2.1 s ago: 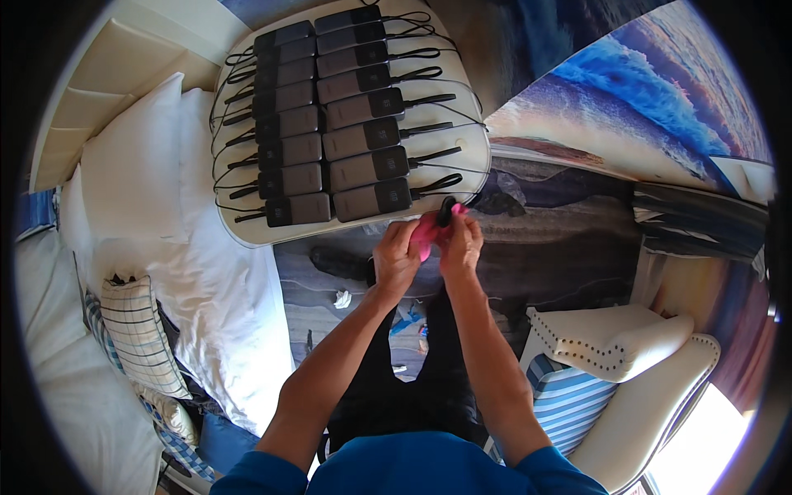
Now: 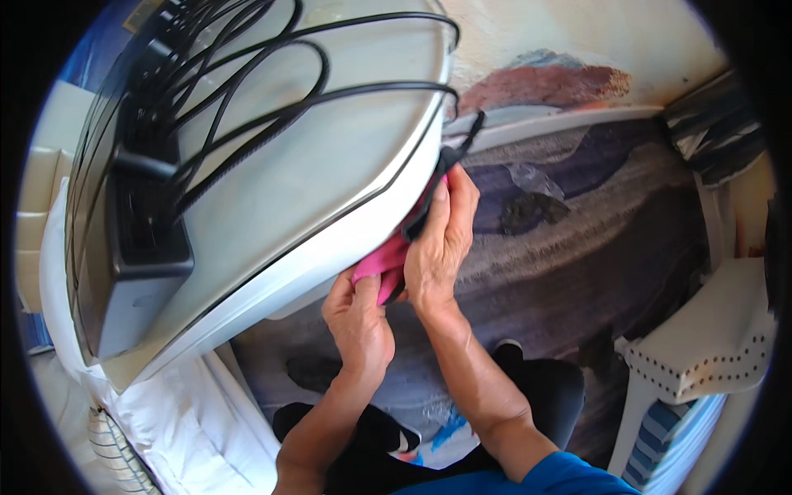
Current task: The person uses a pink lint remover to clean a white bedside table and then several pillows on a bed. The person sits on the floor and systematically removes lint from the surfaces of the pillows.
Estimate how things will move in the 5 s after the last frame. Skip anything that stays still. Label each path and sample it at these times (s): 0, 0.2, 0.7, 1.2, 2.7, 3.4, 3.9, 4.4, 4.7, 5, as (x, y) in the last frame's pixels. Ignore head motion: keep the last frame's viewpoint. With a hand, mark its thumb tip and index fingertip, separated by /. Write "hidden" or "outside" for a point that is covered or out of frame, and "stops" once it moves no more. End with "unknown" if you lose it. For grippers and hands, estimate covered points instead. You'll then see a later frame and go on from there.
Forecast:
pink and gray cleaning cloth: (406, 235) (405, 231) (367, 242) (312, 275) (276, 308) (269, 312) (211, 336) (194, 338) (212, 321) (182, 340)
left hand: (367, 268)/(373, 249) (371, 272)/(371, 253) (323, 290)/(314, 279) (284, 320)/(285, 319) (232, 318)/(214, 325) (233, 325)/(210, 327) (179, 349)/(162, 352) (202, 351)/(177, 361) (213, 323)/(189, 329) (187, 343)/(166, 351)
right hand: (440, 187)/(443, 162) (441, 192)/(447, 160) (353, 240)/(407, 189) (299, 291)/(331, 248) (326, 275)/(328, 256) (305, 273)/(311, 270) (235, 297)/(235, 291) (200, 317)/(203, 315) (223, 310)/(206, 308) (197, 324)/(178, 331)

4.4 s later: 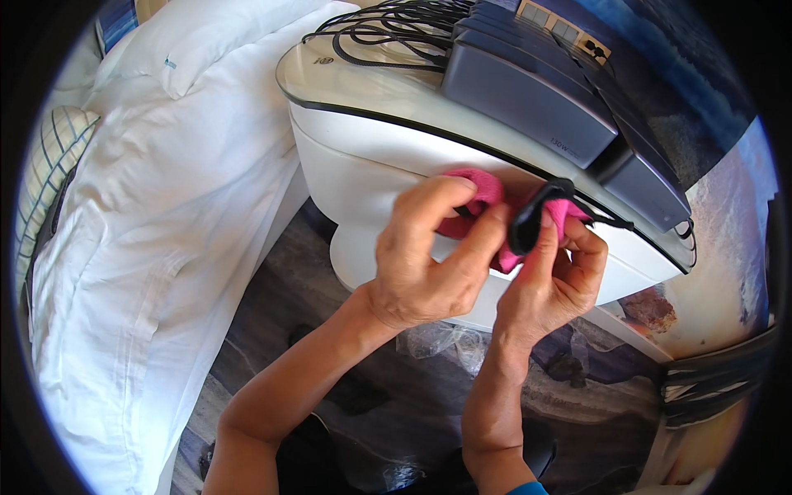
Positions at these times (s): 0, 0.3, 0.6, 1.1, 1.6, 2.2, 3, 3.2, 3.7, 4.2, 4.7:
pink and gray cleaning cloth: (517, 219) (553, 233) (456, 198) (427, 193) (431, 167) (377, 145) (371, 169) (344, 124) (321, 129) (323, 98) (329, 187)
left hand: (480, 232)/(511, 210) (537, 233)/(541, 213) (430, 204)/(434, 178) (429, 218)/(419, 190) (427, 181)/(419, 150) (359, 163)/(347, 123) (355, 189)/(326, 163) (318, 142)/(296, 111) (329, 122)/(280, 97) (329, 89)/(288, 60) (349, 198)/(324, 167)
right hand: (551, 220)/(563, 224) (570, 239)/(596, 229) (494, 212)/(507, 196) (464, 207)/(474, 201) (483, 207)/(483, 184) (456, 180)/(441, 162) (389, 144)/(361, 98) (397, 138)/(365, 97) (404, 139)/(360, 103) (400, 134)/(364, 97) (389, 134)/(366, 104)

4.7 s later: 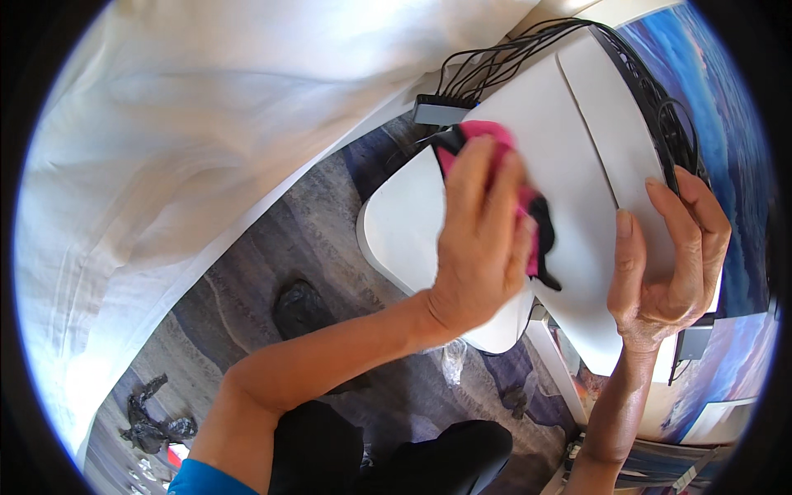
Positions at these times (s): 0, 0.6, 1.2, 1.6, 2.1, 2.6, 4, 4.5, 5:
pink and gray cleaning cloth: (507, 186) (523, 217) (573, 282) (603, 330) (607, 338) (601, 345) (480, 322) (482, 321) (482, 311)
left hand: (526, 215)/(517, 161) (538, 262)/(553, 255) (562, 314)/(591, 320) (580, 356)/(608, 364) (590, 360)/(610, 361) (581, 361)/(605, 371) (469, 339)/(483, 329) (476, 342)/(488, 330) (462, 325)/(474, 314)
right hand: (634, 213)/(651, 184) (621, 210)/(639, 190) (549, 339)/(578, 324) (599, 357)/(602, 356) (604, 361)/(613, 362) (600, 362)/(608, 365) (490, 336)/(489, 336) (482, 341)/(481, 339) (490, 330)/(495, 326)

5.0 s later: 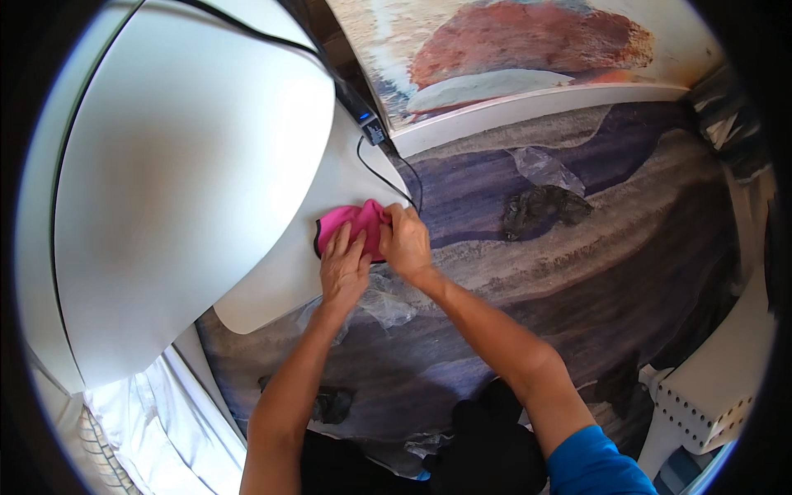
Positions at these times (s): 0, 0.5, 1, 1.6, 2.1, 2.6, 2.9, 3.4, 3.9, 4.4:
pink and gray cleaning cloth: (353, 226) (353, 218) (356, 206) (376, 220) (375, 234) (370, 235) (325, 263) (364, 236) (289, 286) (328, 259)
left hand: (366, 255)/(362, 231) (373, 245)/(372, 226) (378, 233)/(374, 214) (395, 256)/(395, 230) (370, 272)/(385, 247) (375, 274)/(379, 255) (330, 289)/(332, 272) (366, 269)/(367, 253) (299, 306)/(292, 295) (341, 285)/(337, 271)
right hand: (385, 222)/(385, 211) (381, 227)/(380, 218) (385, 209)/(383, 194) (408, 232)/(415, 223) (407, 243)/(417, 240) (397, 245)/(398, 243) (344, 272)/(350, 271) (389, 242)/(400, 241) (312, 291)/(316, 291) (344, 271)/(347, 263)

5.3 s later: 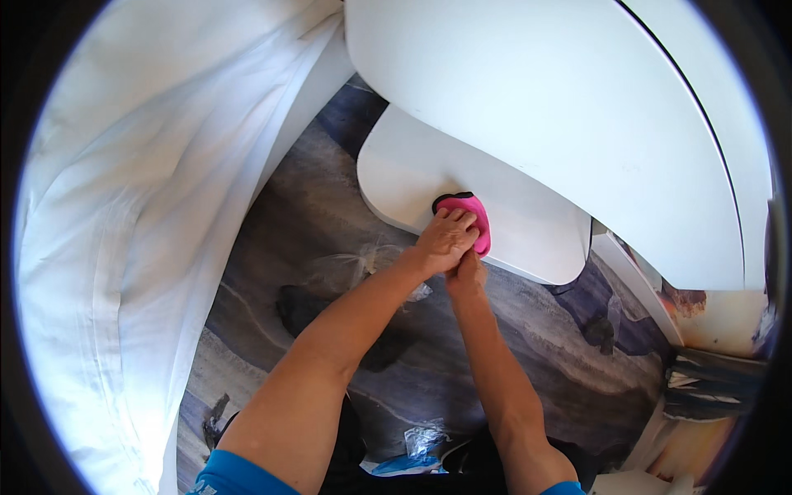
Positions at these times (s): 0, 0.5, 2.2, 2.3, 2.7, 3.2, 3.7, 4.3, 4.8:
pink and gray cleaning cloth: (467, 215) (418, 190) (386, 156) (385, 155) (393, 135) (392, 184) (409, 163) (466, 203) (495, 230)
left hand: (465, 244)/(471, 234) (423, 226)/(424, 208) (397, 173)/(378, 151) (397, 172)/(378, 149) (398, 152)/(387, 141) (401, 209)/(384, 183) (412, 188)/(403, 163) (466, 228)/(461, 199) (493, 264)/(496, 235)
right hand: (467, 235)/(461, 235) (435, 208)/(441, 214) (404, 177)/(401, 155) (405, 176)/(402, 153) (410, 150)/(405, 129) (416, 206)/(410, 184) (427, 190)/(424, 167) (486, 227)/(486, 204) (515, 250)/(514, 232)

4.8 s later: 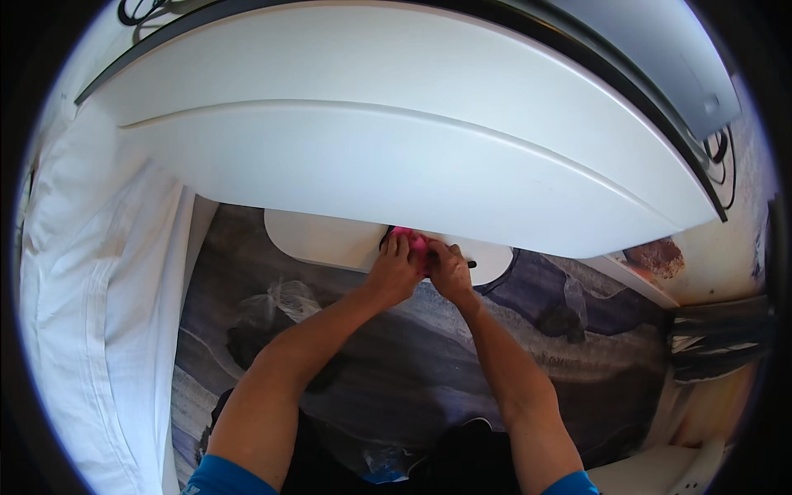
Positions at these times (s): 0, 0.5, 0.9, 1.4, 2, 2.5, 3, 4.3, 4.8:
pink and gray cleaning cloth: (411, 245) (453, 250) (462, 249) (425, 265) (395, 260) (343, 246) (292, 269) (91, 196) (108, 198)
left hand: (417, 278)/(412, 249) (451, 277)/(457, 250) (457, 275)/(463, 258) (415, 289)/(421, 278) (390, 271)/(390, 264) (318, 268)/(322, 257) (53, 187)/(49, 197) (88, 226)/(79, 215) (95, 222)/(89, 221)
right hand: (436, 260)/(430, 242) (471, 260)/(470, 245) (475, 259)/(481, 245) (433, 270)/(436, 262) (392, 255)/(384, 257) (355, 231)/(342, 230) (302, 240)/(291, 240) (92, 176)/(95, 186) (108, 181)/(113, 192)

